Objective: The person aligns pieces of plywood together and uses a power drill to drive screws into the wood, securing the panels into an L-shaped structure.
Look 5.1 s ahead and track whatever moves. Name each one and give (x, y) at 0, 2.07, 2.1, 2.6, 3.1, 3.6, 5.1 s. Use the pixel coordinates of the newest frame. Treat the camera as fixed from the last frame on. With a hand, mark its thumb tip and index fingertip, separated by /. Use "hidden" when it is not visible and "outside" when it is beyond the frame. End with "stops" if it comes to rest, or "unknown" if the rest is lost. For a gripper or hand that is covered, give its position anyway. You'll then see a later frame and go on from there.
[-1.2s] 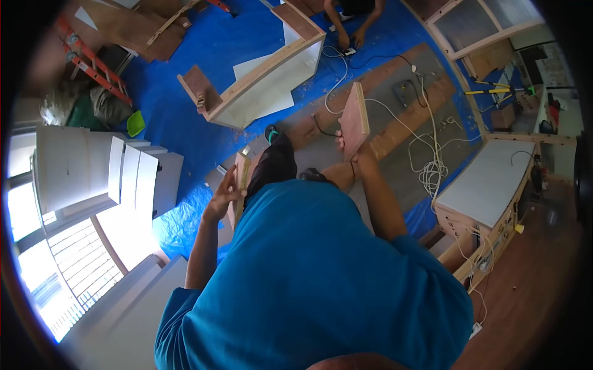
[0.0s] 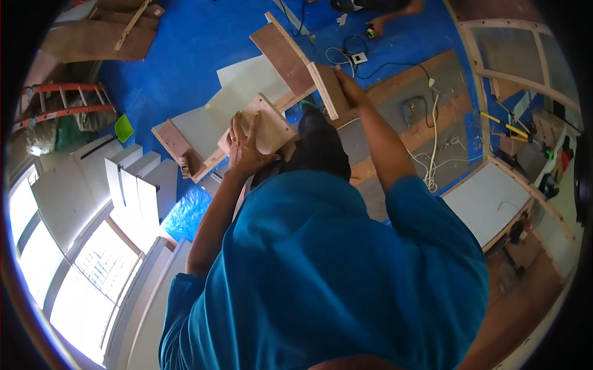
larger plywood panel with corner holes: (261, 129) (294, 79) stops
smaller plywood panel: (328, 90) (326, 155) (326, 161) (345, 232) (338, 282) (345, 277) (434, 223)
left hand: (274, 158)/(258, 111) (317, 157)/(333, 131) (318, 164)/(338, 146) (341, 228)/(335, 219) (347, 242)/(354, 232) (343, 158)/(343, 156) (438, 225)/(441, 218)
right hand: (338, 66)/(324, 73) (336, 130)/(319, 132) (335, 138)/(318, 139) (354, 264)/(351, 241) (343, 288)/(346, 283) (347, 281)/(344, 278) (403, 305)/(401, 305)

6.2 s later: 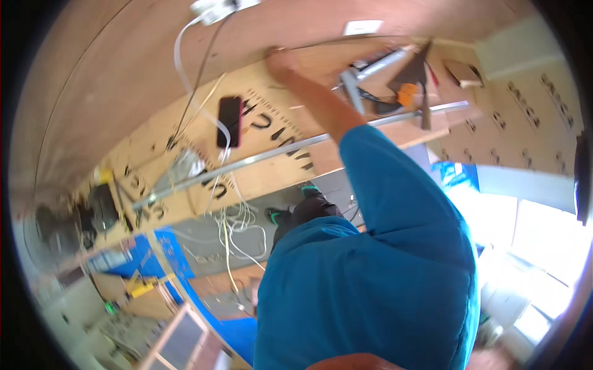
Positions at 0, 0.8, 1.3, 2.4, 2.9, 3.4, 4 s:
smaller plywood panel: hidden (240, 263) (268, 276) (227, 295) (226, 322) (237, 347) (273, 333)
left hand: (256, 285)/(253, 286) (234, 273)/(231, 274) (268, 281)/(263, 283) (223, 309)/(222, 301) (232, 328)/(228, 325) (250, 346)/(247, 351) (282, 334)/(285, 334)
right hand: (272, 59)/(274, 54) (251, 95)/(252, 95) (287, 185)/(282, 187) (224, 272)/(221, 270) (212, 321)/(206, 319) (215, 312)/(213, 311) (225, 320)/(226, 320)

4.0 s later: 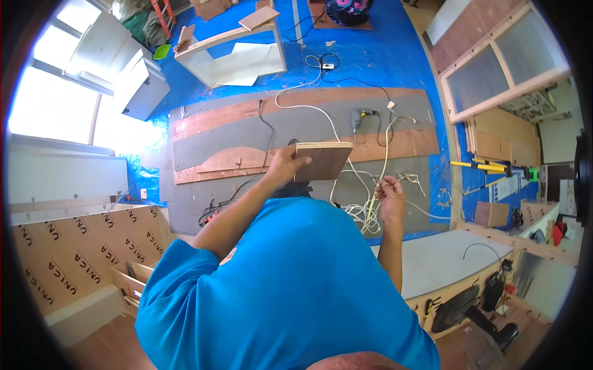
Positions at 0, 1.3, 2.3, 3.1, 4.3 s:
larger plywood panel with corner holes: (258, 18) (258, 18) (258, 18) (261, 19) outside
smaller plywood panel: (322, 160) (254, 46) (265, 20) stops
left hand: (308, 161)/(308, 152) (242, 50)/(243, 47) (222, 43)/(222, 43) (249, 29)/(248, 31) (245, 0)/(251, 3)
right hand: (384, 182)/(385, 178) (279, 33)/(280, 38) (266, 21)/(273, 21) stops

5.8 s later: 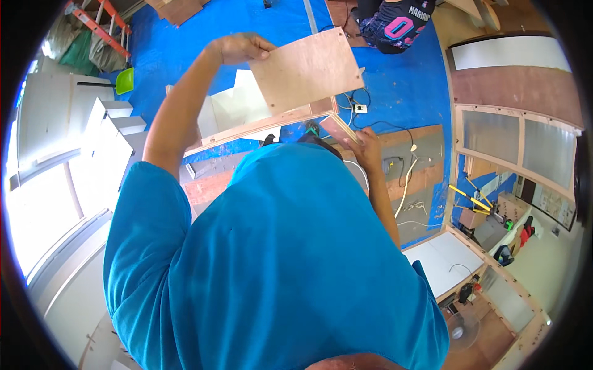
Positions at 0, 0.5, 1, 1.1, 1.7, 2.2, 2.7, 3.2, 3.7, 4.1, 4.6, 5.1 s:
larger plywood panel with corner holes: (307, 70) (286, 74) (286, 83) (284, 84) (281, 90) (284, 97) (293, 103) (308, 107) (313, 103) (308, 104) (319, 98) (309, 89)
smaller plywood panel: (339, 131) (333, 129) (334, 122) (334, 120) (339, 110) (335, 95) (332, 89) (333, 92) (336, 94) (334, 99) (323, 113) (328, 97)
left hand: (269, 55)/(282, 56) (254, 55)/(265, 54) (251, 65)/(261, 66) (249, 72)/(258, 70) (246, 79)/(254, 78) (250, 89)/(259, 88) (256, 101)/(263, 100) (270, 102)/(278, 100) (276, 94)/(281, 96) (282, 94)/(281, 98) (298, 70)/(289, 83) (294, 69)/(292, 81)
right hand: (346, 140)/(351, 135) (340, 137)/(346, 133) (342, 131)/(349, 128) (342, 126)/(348, 124) (348, 114)/(351, 112) (341, 101)/(343, 100) (337, 95)/(341, 90) (341, 98)/(337, 93) (343, 100)/(335, 98) (327, 109)/(335, 102) (318, 111)/(332, 97) (326, 98)/(335, 92)

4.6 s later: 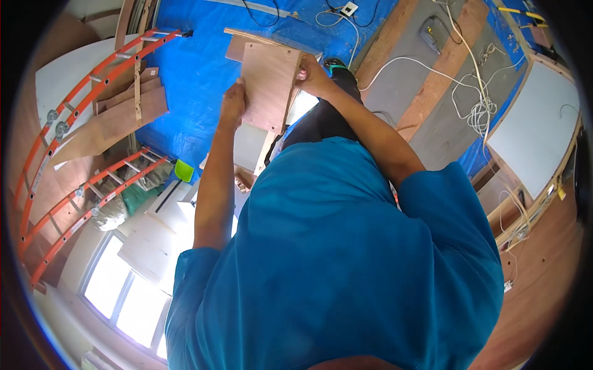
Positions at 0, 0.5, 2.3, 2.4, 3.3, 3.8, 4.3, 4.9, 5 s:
larger plywood panel with corner holes: (269, 87) (254, 90) (273, 100) stops
smaller plywood panel: (298, 79) (285, 64) (307, 70) (307, 67) (278, 64) stops
left hand: (238, 79)/(246, 93) (233, 84)/(248, 85) (245, 98)/(249, 104) (245, 99)/(248, 105) (257, 86)/(249, 76) (253, 82)/(246, 70) (254, 81)/(246, 71) stops
right hand: (293, 81)/(288, 58) (285, 66)/(284, 53) (307, 73)/(312, 53) (297, 72)/(305, 54) (298, 76)/(301, 64) (297, 84)/(300, 69) (297, 85)/(299, 71) (297, 79)/(299, 67) (304, 76)/(303, 66)

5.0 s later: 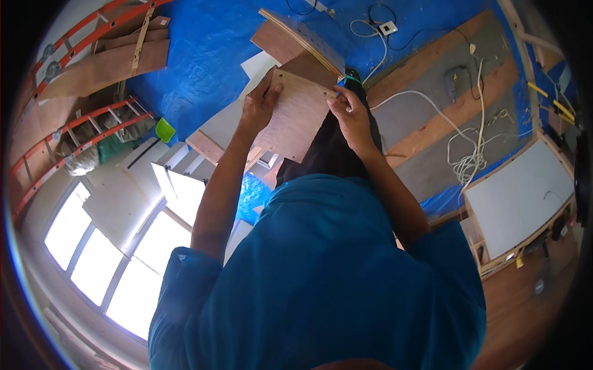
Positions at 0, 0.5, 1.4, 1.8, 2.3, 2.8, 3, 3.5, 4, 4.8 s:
larger plywood panel with corner holes: (294, 115) (300, 103) (304, 98) (301, 104) (300, 108) (302, 104) (301, 105) (295, 110) (335, 149) (467, 220)
small dark screw: hidden hidden (293, 52) (287, 52) (282, 62) (294, 54) (291, 58) (285, 71) (361, 103) (473, 250)
left hand: (280, 86)/(275, 69) (287, 71)/(280, 54) (289, 64)/(283, 45) (290, 63)/(284, 46) (287, 63)/(282, 47) (291, 66)/(284, 49) (288, 70)/(281, 53) (282, 80)/(276, 59) (342, 118)/(354, 83) (406, 134)/(410, 117)
right hand: (330, 101)/(332, 88) (386, 120)/(387, 116) (294, 49)/(293, 41) (290, 50)/(288, 46) (292, 62)/(283, 59) (300, 62)/(290, 42) (298, 68)/(287, 37) (282, 80)/(275, 68) (354, 112)/(351, 91) (475, 247)/(475, 233)

